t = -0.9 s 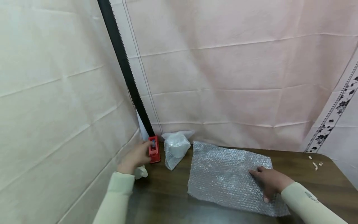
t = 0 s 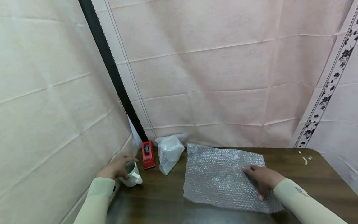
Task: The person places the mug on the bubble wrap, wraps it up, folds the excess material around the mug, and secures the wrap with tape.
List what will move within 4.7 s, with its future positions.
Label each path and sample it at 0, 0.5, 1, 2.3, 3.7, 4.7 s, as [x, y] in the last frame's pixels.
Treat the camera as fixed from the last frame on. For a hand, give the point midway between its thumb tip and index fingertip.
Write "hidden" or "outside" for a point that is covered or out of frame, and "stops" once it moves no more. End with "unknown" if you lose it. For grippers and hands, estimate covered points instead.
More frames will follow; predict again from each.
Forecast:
white ceramic mug: [131, 175] [133, 176] [149, 170] [218, 169] [229, 166] [228, 164]
left hand: [133, 170] [135, 171] [152, 167] [221, 165] [232, 162] [224, 163]
right hand: [250, 184] [250, 183] [250, 184] [250, 184] [250, 184] [258, 159]

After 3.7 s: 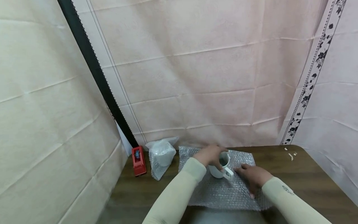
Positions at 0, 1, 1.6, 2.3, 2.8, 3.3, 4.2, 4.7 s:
bubble wrap sheet: [222, 183] [222, 183] [222, 180] [216, 182] [216, 180] [214, 179] [218, 181] [224, 174]
left hand: [224, 162] [216, 164] [217, 160] [217, 161] [217, 160] [208, 157] [187, 179] [211, 148]
right hand: [242, 183] [249, 158] [245, 158] [225, 159] [224, 154] [224, 156] stops

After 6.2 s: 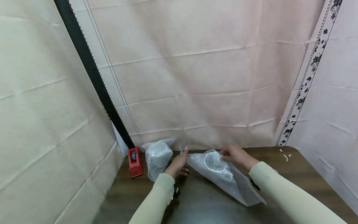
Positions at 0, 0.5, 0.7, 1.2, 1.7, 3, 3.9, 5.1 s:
bubble wrap sheet: [223, 174] [221, 173] [222, 174] [224, 174] [223, 173] [227, 172] [223, 170] [220, 165]
left hand: [185, 153] [191, 155] [200, 156] [209, 157] [208, 155] [208, 160] [215, 162] [217, 165]
right hand: [218, 158] [215, 158] [214, 159] [214, 157] [214, 157] [256, 178] [224, 161] [221, 169]

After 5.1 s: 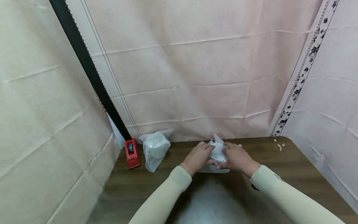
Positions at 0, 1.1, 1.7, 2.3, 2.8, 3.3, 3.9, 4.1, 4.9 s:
bubble wrap sheet: [218, 156] [216, 161] [216, 161] [211, 162] stops
left hand: [214, 156] [214, 154] [214, 156] [208, 155] [208, 155] [180, 144] [124, 149] [126, 150] [130, 155]
right hand: [218, 160] [220, 153] [220, 152] [215, 152] stops

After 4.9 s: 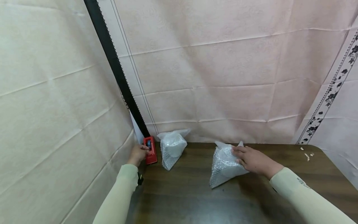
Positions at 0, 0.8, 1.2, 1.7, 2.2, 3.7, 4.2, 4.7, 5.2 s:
strip of clear tape: hidden hidden [149, 152] [149, 154] [149, 154] [151, 167] stops
left hand: [147, 151] [148, 150] [146, 156] [148, 154] [149, 155] [150, 172] stops

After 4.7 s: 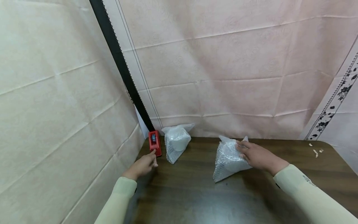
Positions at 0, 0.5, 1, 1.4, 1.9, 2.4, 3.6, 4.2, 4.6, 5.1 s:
strip of clear tape: [155, 161] [155, 160] [155, 161] [155, 160] [155, 159] [156, 159] [154, 152] [182, 147] [221, 139] [235, 143]
left hand: [155, 166] [155, 166] [154, 166] [155, 164] [153, 163] [157, 162] [154, 152] [178, 153] [215, 147] [232, 146]

